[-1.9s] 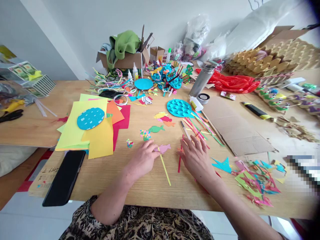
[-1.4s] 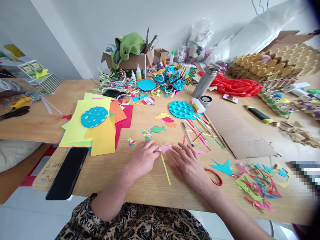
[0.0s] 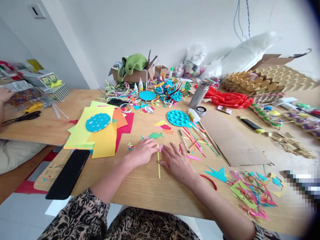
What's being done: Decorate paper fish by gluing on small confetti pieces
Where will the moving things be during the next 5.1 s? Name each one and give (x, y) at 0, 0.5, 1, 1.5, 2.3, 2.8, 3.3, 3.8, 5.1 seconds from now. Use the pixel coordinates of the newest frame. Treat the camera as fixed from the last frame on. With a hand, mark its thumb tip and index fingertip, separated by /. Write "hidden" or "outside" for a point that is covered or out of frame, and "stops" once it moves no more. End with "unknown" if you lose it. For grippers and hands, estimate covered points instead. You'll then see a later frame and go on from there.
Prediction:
white glue bottle with yellow label: (194, 115) (194, 115) (192, 113) (205, 103) (179, 132) (179, 133) (181, 134) (173, 136) (168, 141)
yellow paper strip: (159, 162) (161, 174) stops
left hand: (151, 151)/(160, 150) (156, 164)/(163, 164) (159, 165)/(163, 165) (154, 150)/(164, 148) (152, 154)/(161, 153) (151, 154)/(160, 153) (152, 153)/(162, 152) (155, 143)/(155, 142) (163, 159)/(169, 144)
right hand: (161, 160)/(161, 150) (182, 129)/(182, 125) (192, 118)/(197, 117) (212, 111)/(204, 108) (188, 127)/(187, 128) (187, 127)/(184, 129) (185, 127)/(183, 130) (179, 133)/(177, 129) (168, 135)/(163, 139)

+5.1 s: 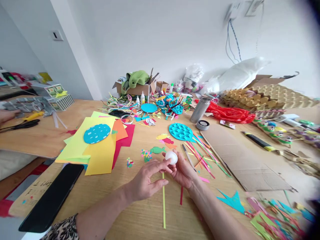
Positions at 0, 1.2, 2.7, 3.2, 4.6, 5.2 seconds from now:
white glue bottle with yellow label: (171, 157) (174, 154) (176, 152) (174, 153) stops
left hand: (167, 181)/(174, 162) (164, 172)/(169, 160) (158, 163)/(159, 161) (159, 166)/(157, 168) (164, 171)/(158, 174) (157, 164)/(157, 170)
right hand: (171, 150)/(166, 155) (181, 147)/(178, 147) (181, 149)/(180, 143) (178, 151)/(177, 144) (177, 148)/(174, 152) (177, 148)/(173, 151)

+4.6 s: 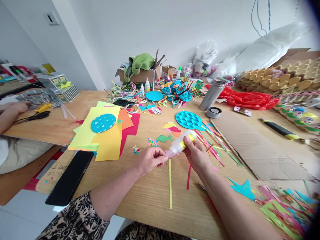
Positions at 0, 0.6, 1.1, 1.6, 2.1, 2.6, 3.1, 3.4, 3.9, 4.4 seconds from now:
left hand: (171, 158)/(164, 161) (163, 152)/(164, 157) (162, 152)/(164, 156) (165, 151)/(164, 154) (162, 149)/(162, 152) (158, 150)/(158, 155) (161, 153)/(159, 155) (161, 153)/(158, 154) (161, 151)/(157, 151) (165, 155)/(162, 155)

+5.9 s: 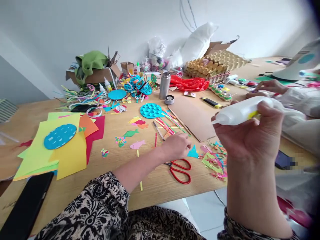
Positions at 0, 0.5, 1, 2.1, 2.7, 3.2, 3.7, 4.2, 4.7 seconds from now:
white glue bottle with yellow label: (242, 111) (149, 123) (143, 128) (144, 128) (148, 127) (148, 127) (148, 126) (150, 127) (150, 127)
left hand: (186, 147)/(189, 152) (120, 147)/(125, 142) (123, 153)/(132, 148) stops
right hand: (259, 103)/(263, 102) (158, 106)/(151, 114) (150, 111)/(143, 121) (152, 112)/(144, 123) (154, 115)/(149, 122) (154, 115)/(149, 121) (154, 112)/(149, 118) (157, 114)/(152, 120) (157, 115)/(152, 120)

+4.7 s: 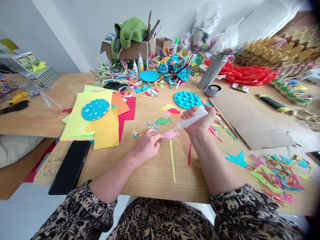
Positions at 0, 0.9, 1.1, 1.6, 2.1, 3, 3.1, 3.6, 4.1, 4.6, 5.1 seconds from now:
white glue bottle with yellow label: (192, 118) (191, 118) (191, 118) (191, 118) (190, 118) (186, 115) (186, 115) (189, 118) (187, 119) stops
right hand: (206, 104)/(199, 110) (207, 102)/(198, 111) (206, 103)/(198, 111) (203, 105)/(197, 111) (203, 104)/(197, 111) (201, 96)/(190, 104) (198, 97)/(190, 105) (206, 99)/(194, 109) (200, 104)/(193, 111) (203, 102)/(192, 112) (203, 102)/(192, 111)

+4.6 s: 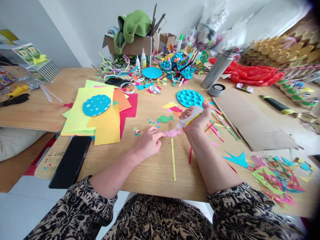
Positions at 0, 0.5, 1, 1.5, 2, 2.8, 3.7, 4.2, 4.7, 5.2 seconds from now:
white glue bottle with yellow label: (190, 118) (190, 118) (190, 118) (189, 118) (189, 118) (187, 119) (184, 117) stops
right hand: (207, 101)/(195, 110) (207, 101)/(195, 110) (205, 102)/(195, 110) (207, 101)/(195, 110) (206, 100)/(194, 111) (203, 102)/(193, 110) (200, 100)/(188, 114) (201, 100)/(186, 114) stops

